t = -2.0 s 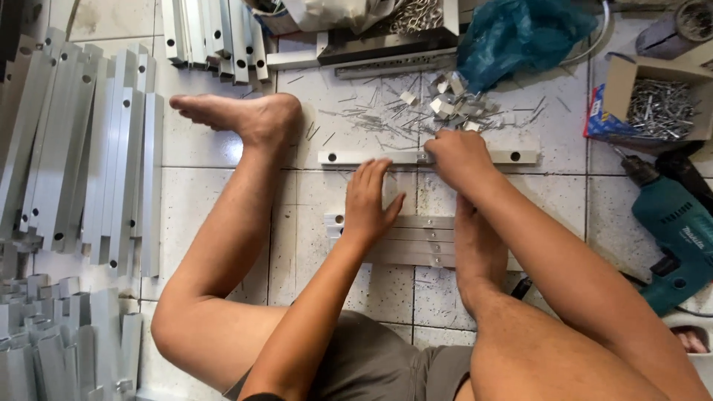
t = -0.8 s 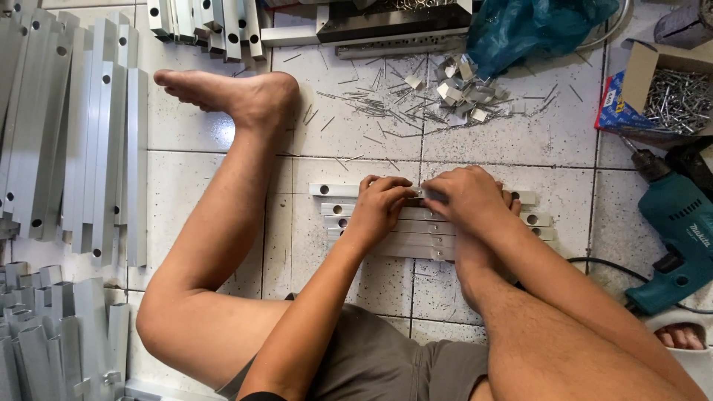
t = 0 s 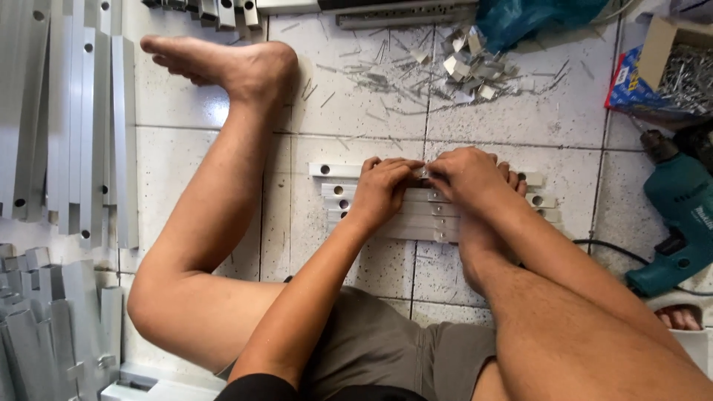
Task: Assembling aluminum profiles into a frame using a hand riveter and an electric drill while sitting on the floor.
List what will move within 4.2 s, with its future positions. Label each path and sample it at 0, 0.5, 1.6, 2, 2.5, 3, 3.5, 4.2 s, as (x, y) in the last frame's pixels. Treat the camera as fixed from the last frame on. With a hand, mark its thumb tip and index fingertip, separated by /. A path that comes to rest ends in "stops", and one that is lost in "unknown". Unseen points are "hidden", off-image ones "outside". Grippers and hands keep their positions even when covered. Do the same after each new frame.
teal electric drill: (682, 203) (682, 203) (696, 198) (689, 182) (678, 151) (661, 155) (686, 142) outside
aluminum profile with bracket: (426, 175) (425, 157) (425, 157) (417, 153) (426, 151) (430, 153) (433, 149) (408, 153)
aluminum profile with bracket: (432, 234) (432, 234) (427, 210) (433, 206) stops
left hand: (412, 176)/(416, 184) (423, 238)/(428, 194) (411, 211)/(404, 216) (410, 154)/(412, 134) (415, 161)/(423, 149) (423, 154)/(426, 156) (426, 149)/(434, 151) (405, 230)/(409, 197)
right hand: (436, 183)/(435, 175) (574, 159)/(580, 141) (488, 174)/(500, 166) (476, 175)/(487, 163) (482, 183)/(487, 165) (475, 180)/(490, 166) (482, 148)/(500, 151) (549, 156)/(574, 140)

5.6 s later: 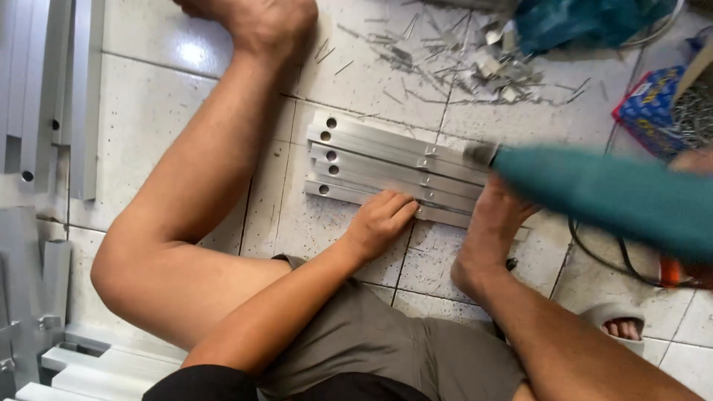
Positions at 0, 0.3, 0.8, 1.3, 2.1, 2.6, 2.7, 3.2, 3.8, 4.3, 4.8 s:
teal electric drill: (607, 198) (552, 286) (530, 298) (527, 300) (525, 304) (511, 314) (507, 311) (504, 315) (503, 316) (493, 291) (496, 281)
aluminum profile with bracket: (417, 211) (415, 199) (439, 184) (432, 183) (431, 184) (433, 176) (432, 174) (432, 169) (430, 172) (432, 179) (441, 180)
right hand: (485, 181)/(497, 174) (493, 182)/(520, 167) (497, 197)/(516, 175) (468, 184)/(482, 160) (470, 198)/(487, 169) (470, 194)/(482, 168) (471, 200)/(481, 171) (474, 207)/(481, 176) (475, 214)/(481, 180) (560, 326)/(520, 277) unknown

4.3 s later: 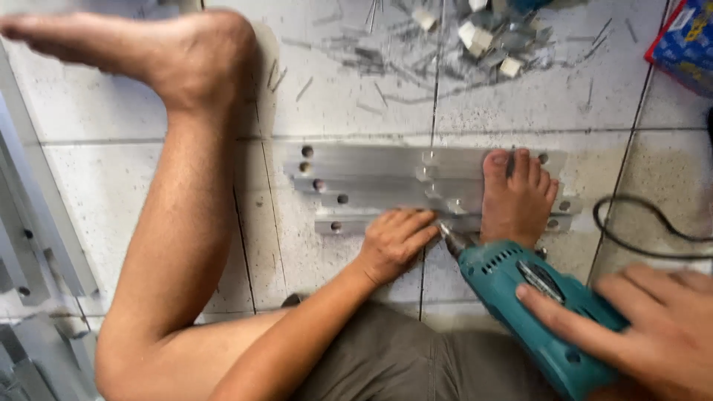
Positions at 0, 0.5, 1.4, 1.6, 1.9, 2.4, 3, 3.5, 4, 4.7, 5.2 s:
teal electric drill: (535, 312) (537, 293) (541, 264) (538, 262) (536, 258) (535, 251) (535, 247) (581, 246) (562, 251) (538, 252) (551, 254)
left hand: (434, 227)/(438, 225) (436, 227)/(436, 225) (456, 230)/(438, 229) (456, 229)/(437, 227) (456, 230)/(435, 230) (455, 228)/(433, 231) (451, 225)/(431, 229) (457, 233)/(443, 223) (451, 224)/(436, 228) (438, 223)/(436, 226) (436, 222)/(438, 224)

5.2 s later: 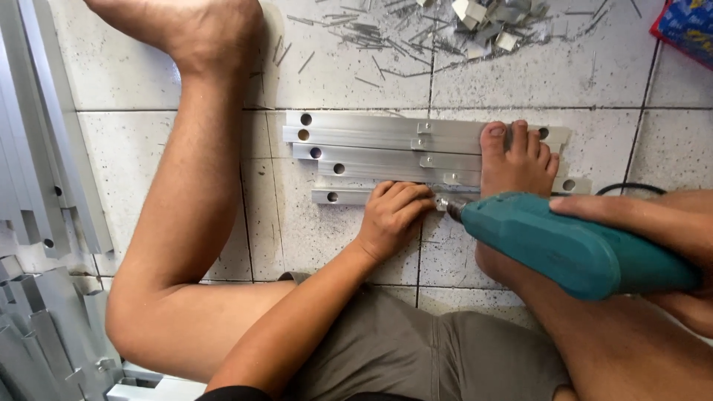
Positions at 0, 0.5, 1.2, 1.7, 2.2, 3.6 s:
teal electric drill: (559, 243) (567, 242) (564, 243) (552, 245) (633, 205) (538, 244)
aluminum profile with bracket: (439, 199) (439, 198) (438, 197) (439, 200) (432, 205) (427, 216)
aluminum profile with bracket: (452, 177) (452, 177) (452, 177) (452, 177) (452, 177) (428, 192)
left hand: (431, 200)/(433, 203) (431, 200)/(433, 203) (431, 200)/(433, 203) (434, 202)/(434, 205) (420, 212)/(428, 195) (422, 203)/(420, 189)
right hand: (490, 132)/(511, 122) (487, 141)/(512, 119) (487, 138)/(511, 119) (489, 136)/(510, 122) (514, 143)/(532, 129) (479, 140)/(503, 132)

